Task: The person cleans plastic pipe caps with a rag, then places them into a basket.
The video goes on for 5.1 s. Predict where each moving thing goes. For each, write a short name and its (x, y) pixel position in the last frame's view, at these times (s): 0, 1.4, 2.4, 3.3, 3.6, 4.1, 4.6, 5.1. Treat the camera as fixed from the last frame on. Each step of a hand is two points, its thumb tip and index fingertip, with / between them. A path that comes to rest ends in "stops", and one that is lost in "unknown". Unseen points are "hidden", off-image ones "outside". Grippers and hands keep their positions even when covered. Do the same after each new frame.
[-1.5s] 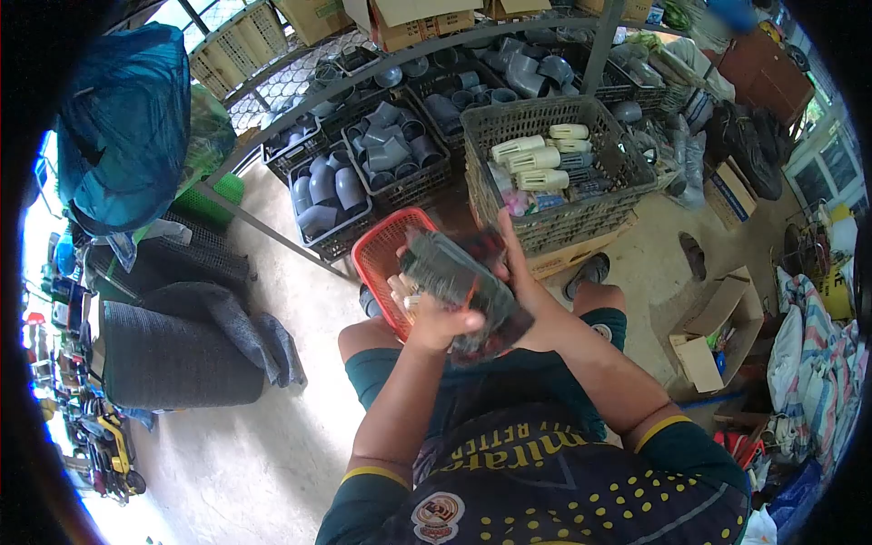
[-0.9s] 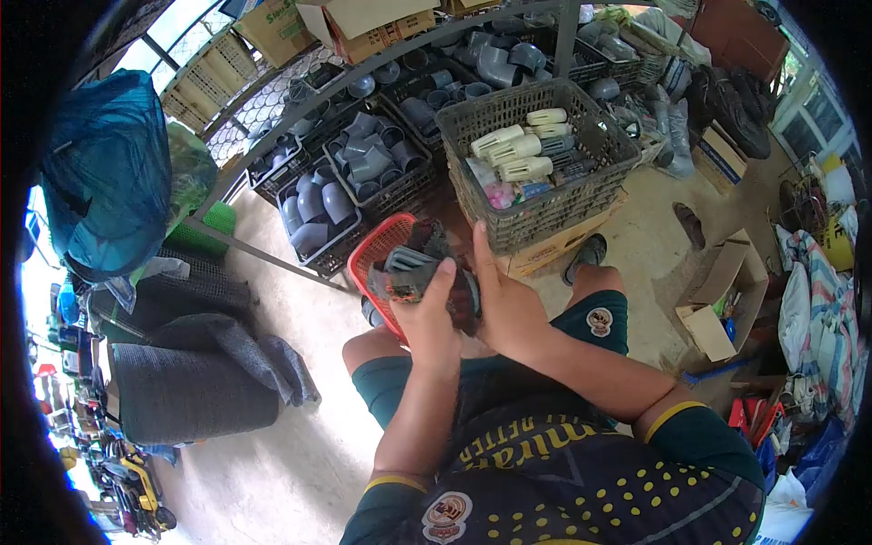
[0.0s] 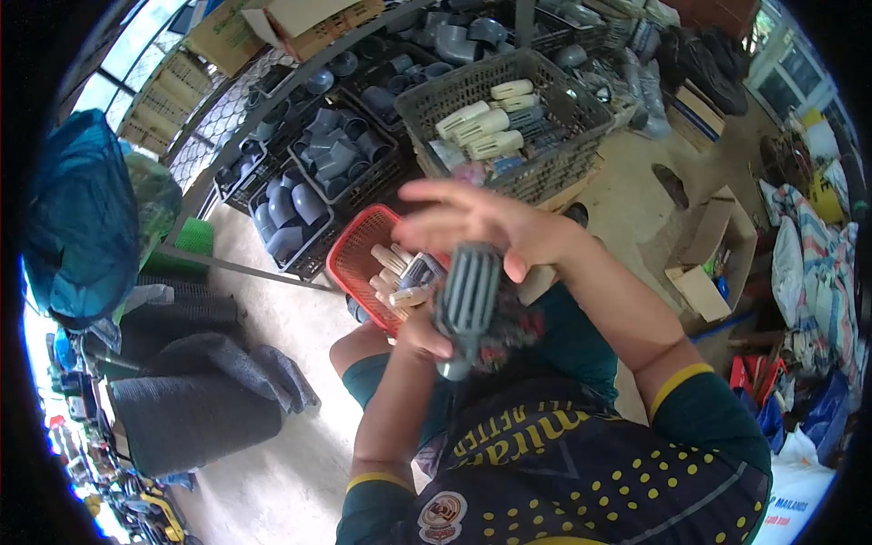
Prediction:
dark patterned rag: (507, 324) (501, 324) (496, 359) (492, 344) (455, 308) (522, 367) (445, 253) (415, 290)
large gray slotted pipe cap: (469, 302) (497, 250) (477, 253) (484, 266) (462, 238) (500, 317) (493, 224) (464, 259)
left hand: (446, 351)/(474, 277) (518, 324)/(504, 279) (477, 366)/(504, 287) (500, 347)/(493, 286) (490, 301)/(470, 271) (488, 364)/(489, 306) (467, 273)/(442, 256) (390, 274)/(418, 259)
right hand: (526, 279)/(412, 201) (452, 259)/(448, 219) (479, 214)/(429, 199) (431, 293)/(423, 253) (405, 278)/(405, 242) (470, 323)/(434, 297) (459, 218)/(466, 211) (452, 228)/(449, 230)

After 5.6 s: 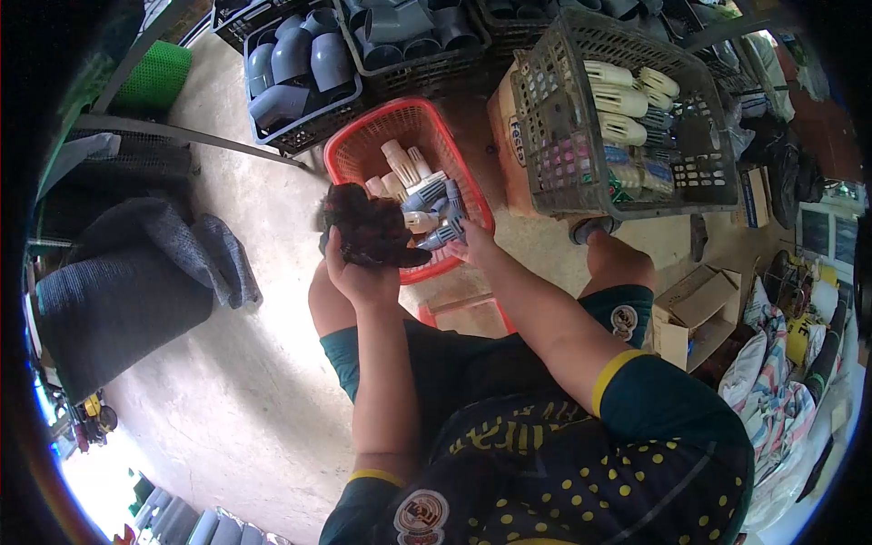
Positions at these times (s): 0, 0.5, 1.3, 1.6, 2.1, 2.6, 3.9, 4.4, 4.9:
dark patterned rag: (368, 228) (386, 216) (451, 219) (477, 234) (489, 295) (623, 456) (611, 464) (586, 491) (609, 374)
small gray slotted pipe cap: hidden hidden (655, 148) (652, 158) (714, 178) (697, 416) (696, 415) (675, 463) (650, 363)
left hand: (330, 232)/(350, 196) (345, 220)/(363, 182) (381, 226)/(436, 181) (447, 220)/(458, 175) (478, 313)/(490, 243) (670, 442)/(686, 385) (668, 451)/(683, 404) (628, 462)/(658, 426) (625, 382)/(625, 343)
right hand: (458, 220)/(462, 224) (433, 238)/(435, 237) (661, 171)/(664, 148) (661, 181)/(657, 158) (746, 169)/(729, 141) (706, 443)/(733, 405) (680, 460)/(677, 449) (668, 542)/(663, 522) (715, 352)/(693, 353)

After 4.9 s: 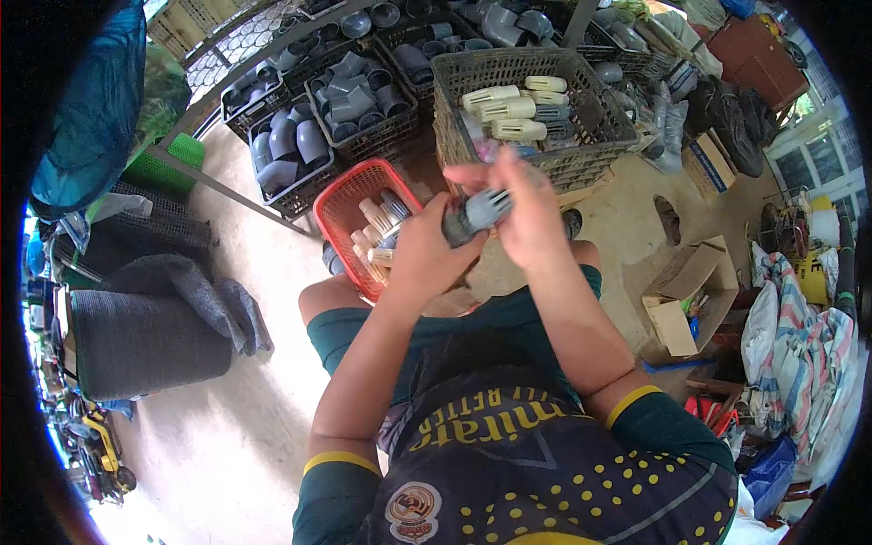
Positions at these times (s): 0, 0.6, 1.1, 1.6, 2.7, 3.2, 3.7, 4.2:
dark patterned rag: (456, 229) (390, 190) (390, 213) (398, 224) (291, 239) (350, 233) (453, 210) (447, 183)
small gray slotted pipe cap: (485, 208) (455, 225) (427, 241) (426, 259) (419, 256) (426, 240) stops
left hand: (477, 234)/(455, 200) (382, 184)/(384, 163) (356, 172)/(377, 172) (407, 214)/(409, 196) (238, 240)/(255, 211) (290, 232)/(323, 184) (391, 207)/(412, 183) (409, 202)/(414, 172)
right hand: (501, 156)/(488, 169) (424, 252)/(408, 202) (428, 261)/(436, 219) (437, 251)/(431, 286) (421, 262)/(430, 272) (400, 218)/(377, 221) (444, 199)/(453, 182) (469, 181)/(492, 167)

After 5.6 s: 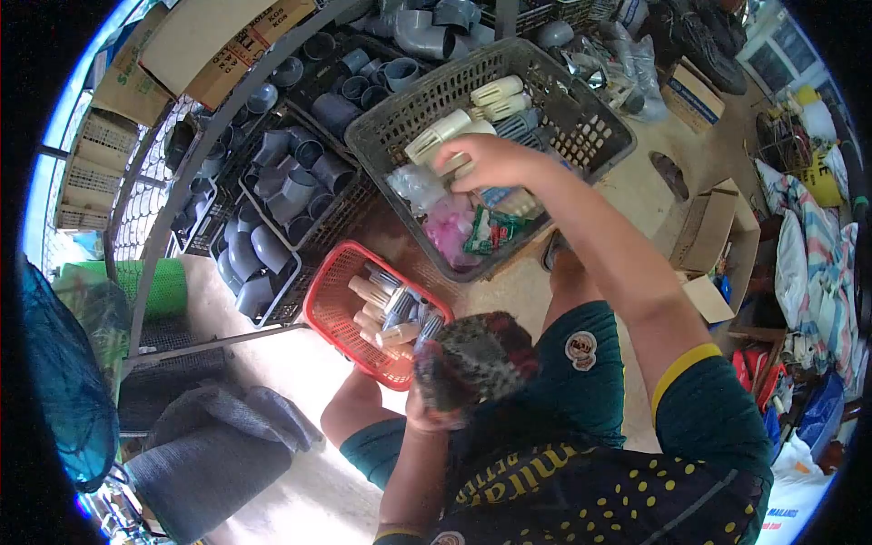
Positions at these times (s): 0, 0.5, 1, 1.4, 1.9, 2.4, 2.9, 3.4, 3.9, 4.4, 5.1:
dark patterned rag: (474, 362) (415, 379) (403, 407) (467, 481) (486, 454) (463, 470) (481, 518) (492, 479) (497, 460) (520, 469) (469, 437)
cream slotted pipe cap: (461, 163) (483, 174) (594, 212) (522, 386) (484, 325) (503, 408) (506, 410) (480, 373) (489, 352) (492, 379) (449, 346)
left hand: (420, 367)/(456, 325) (362, 392)/(380, 347) (380, 410)/(380, 359) (489, 484)/(498, 409) (504, 463)/(464, 412) (454, 463)/(444, 407) (497, 537)/(509, 464) (516, 489)/(483, 432) (533, 468)/(494, 419) (536, 475)/(520, 412) (509, 441)/(483, 400)
right hand: (458, 190)/(438, 164) (488, 191)/(474, 161) (697, 235)/(533, 210) (537, 531)/(440, 456) (455, 460)/(466, 385) (483, 526)/(436, 471) outside/(446, 482) (451, 510)/(432, 463) (454, 484)/(466, 453) (502, 515)/(492, 482) (438, 436)/(451, 389)

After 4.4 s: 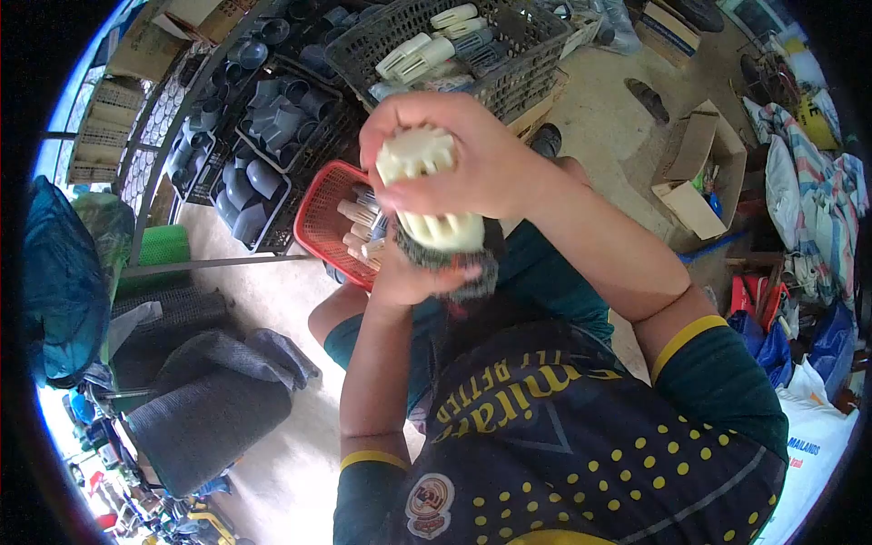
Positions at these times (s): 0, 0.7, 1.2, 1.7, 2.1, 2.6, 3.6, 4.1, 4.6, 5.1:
dark patterned rag: (456, 266) (406, 237) (403, 216) (402, 219) (380, 249) (327, 283) (328, 276) (346, 260) (381, 259) (323, 253)
cream slotted pipe cap: (429, 188) (392, 175) (390, 143) (387, 144) (331, 207) (353, 241) (485, 233) (402, 190) (420, 240) (377, 236)
left hand: (474, 270)/(449, 197) (445, 238)/(418, 199) (453, 226)/(421, 180) (443, 217)/(408, 173) (387, 246)/(358, 204) (302, 298)/(305, 196) (347, 349)/(401, 224) (319, 259)/(287, 201) (338, 239)/(351, 197) (372, 245)/(342, 212)
right hand: (386, 204)/(376, 163) (357, 189)/(370, 147) (357, 172)/(376, 117) (352, 175)/(363, 101) (415, 239)/(397, 180) (430, 282)/(403, 240) (512, 271)/(443, 281) (426, 241)/(425, 190) (488, 227)/(393, 274) (415, 282)/(391, 223)

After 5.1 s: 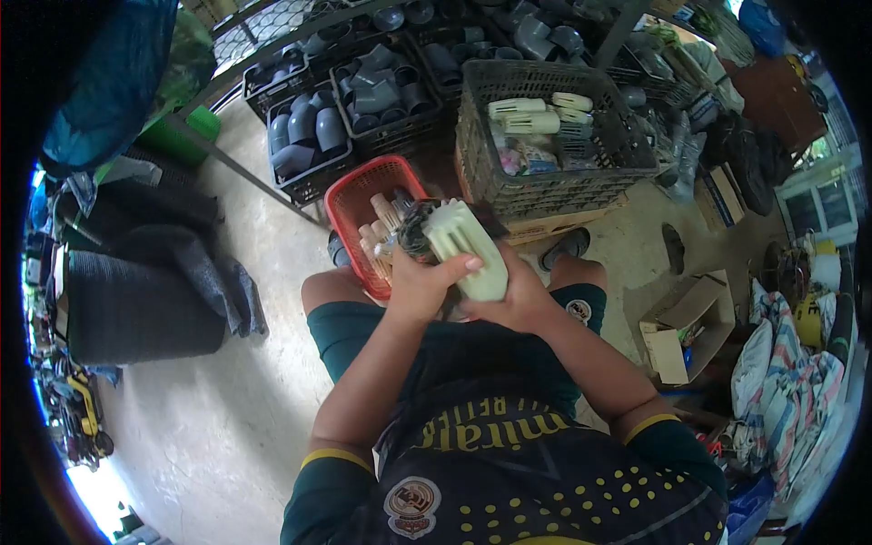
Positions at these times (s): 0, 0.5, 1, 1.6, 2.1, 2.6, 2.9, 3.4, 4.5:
dark patterned rag: (418, 234) (424, 231) (435, 277) (404, 272) (461, 274) (449, 262) (433, 268) (400, 241) (405, 230)
cream slotted pipe cap: (466, 249) (528, 222) (486, 240) (461, 254) (473, 241) (469, 254) (474, 277) (452, 255) (410, 214)
left hand: (474, 256)/(453, 212) (383, 216)/(441, 178) (419, 235)/(472, 205) (416, 241)/(433, 217) (469, 266)/(459, 221) (494, 281)/(456, 221) (475, 296)/(456, 223) (442, 240)/(415, 212) (396, 209)/(391, 214)
right hand: (469, 304)/(474, 245) (510, 284)/(527, 223) (491, 301)/(499, 238) (470, 305)/(485, 248) (493, 311)/(485, 255) (465, 327)/(464, 263) (486, 344)/(465, 286) (458, 303)/(468, 247) (423, 255)/(432, 226)

